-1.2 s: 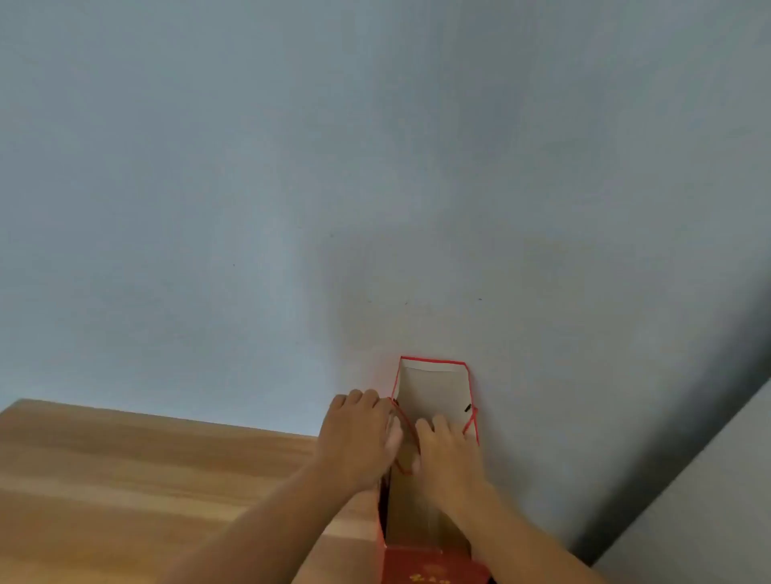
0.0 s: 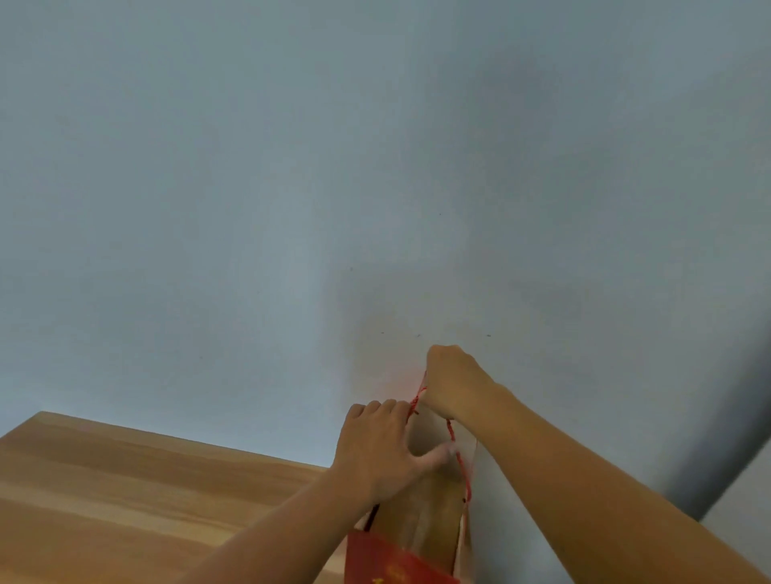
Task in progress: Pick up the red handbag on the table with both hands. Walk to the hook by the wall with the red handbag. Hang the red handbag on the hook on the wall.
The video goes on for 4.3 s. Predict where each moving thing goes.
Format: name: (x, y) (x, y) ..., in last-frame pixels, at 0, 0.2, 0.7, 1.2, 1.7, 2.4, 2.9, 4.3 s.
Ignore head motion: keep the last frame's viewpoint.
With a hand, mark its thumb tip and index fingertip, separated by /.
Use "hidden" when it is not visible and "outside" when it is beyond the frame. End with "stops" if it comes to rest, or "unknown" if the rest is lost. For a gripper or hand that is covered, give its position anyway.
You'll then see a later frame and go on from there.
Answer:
red paper gift bag: (412, 518) (405, 524) outside outside hidden hidden hidden outside
left hand: (456, 438)/(415, 420) (448, 420)/(418, 414) (227, 422)/(227, 420) outside unknown
right hand: (436, 390)/(434, 384) (419, 401)/(420, 381) (260, 407)/(275, 409) outside unknown

